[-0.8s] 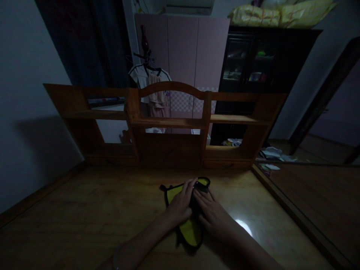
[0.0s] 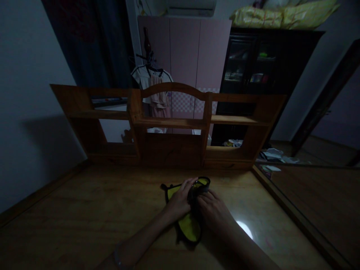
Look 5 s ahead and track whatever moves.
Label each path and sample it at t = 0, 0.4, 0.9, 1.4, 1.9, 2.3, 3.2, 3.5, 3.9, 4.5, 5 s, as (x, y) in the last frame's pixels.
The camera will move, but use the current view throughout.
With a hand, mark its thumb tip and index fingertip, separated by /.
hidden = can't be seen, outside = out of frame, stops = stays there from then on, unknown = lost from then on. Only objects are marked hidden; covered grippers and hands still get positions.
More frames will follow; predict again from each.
yellow cloth with dark trim: (188, 210) (188, 209) (188, 210) (188, 210) (189, 211) (187, 211) (184, 211) (183, 210) (183, 215) (185, 216) (196, 205)
small clear glass cup: (195, 191) (195, 191) (194, 191) (194, 191) (194, 192) (194, 191) (198, 189) (197, 189) (195, 191) (194, 193) (189, 184)
left hand: (192, 201)/(198, 179) (193, 200)/(197, 179) (193, 201)/(197, 181) (193, 202)/(195, 181) (192, 200)/(196, 182) (191, 196)/(197, 179) (196, 194)/(209, 190) (195, 194)/(207, 188) (193, 196)/(199, 180) (190, 196)/(195, 178) (190, 183)/(190, 175)
right hand: (200, 207)/(195, 205) (198, 206)/(195, 204) (201, 208)/(199, 206) (201, 207)/(193, 196) (202, 204)/(196, 203) (202, 208)/(196, 199) (207, 200)/(200, 188) (205, 198)/(198, 191) (199, 207)/(195, 196) (202, 206)/(195, 201) (213, 193)/(206, 181)

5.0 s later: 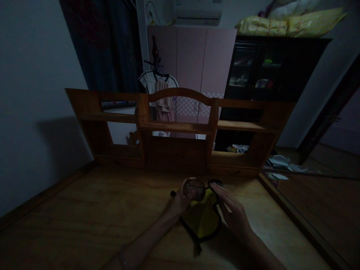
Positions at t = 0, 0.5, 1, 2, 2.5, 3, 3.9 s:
small clear glass cup: (195, 191) (196, 203) (196, 204) (196, 205) (197, 205) (198, 206) hidden
left hand: (196, 190)/(195, 181) (193, 190)/(200, 194) unknown
right hand: (219, 201)/(212, 189) (210, 215)/(201, 207) (206, 219)/(197, 215) (205, 218)/(196, 214) (206, 218)/(200, 216) (208, 219)/(201, 217) (210, 220)/(202, 217)

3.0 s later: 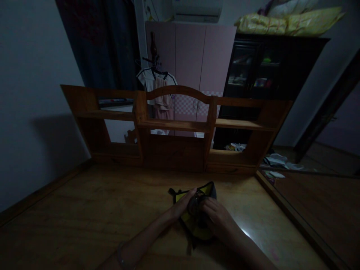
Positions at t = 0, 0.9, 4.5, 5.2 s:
small clear glass cup: (196, 203) hidden (193, 196) (194, 202)
right hand: (205, 216)/(198, 213) (207, 217)/(199, 214) (208, 209)/(199, 204) (206, 206)/(204, 185)

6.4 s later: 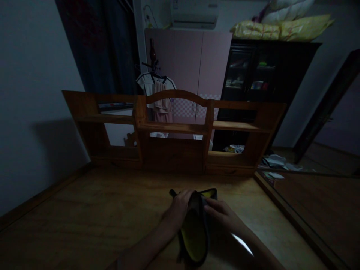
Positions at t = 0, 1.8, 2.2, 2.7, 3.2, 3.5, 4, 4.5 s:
yellow cloth with dark trim: (195, 225) (194, 226) (196, 227) (195, 226) (196, 224) (197, 224) (206, 233) (209, 232)
small clear glass cup: (193, 204) (193, 206) (193, 207) (191, 206) (194, 207) (194, 206) (196, 203) (192, 189)
left hand: (190, 201)/(197, 190) (190, 202)/(196, 200) (190, 202)/(195, 199) (192, 203)/(197, 197) (191, 203)/(194, 198) (189, 202)/(192, 193) (185, 204)/(191, 195) (190, 187)/(188, 199)
right hand: (206, 208)/(198, 196) (202, 215)/(199, 199) (205, 214)/(200, 203) (201, 219)/(197, 197) (207, 213)/(201, 212) (208, 214)/(201, 206) (247, 251)/(243, 245) (223, 210)/(220, 199)

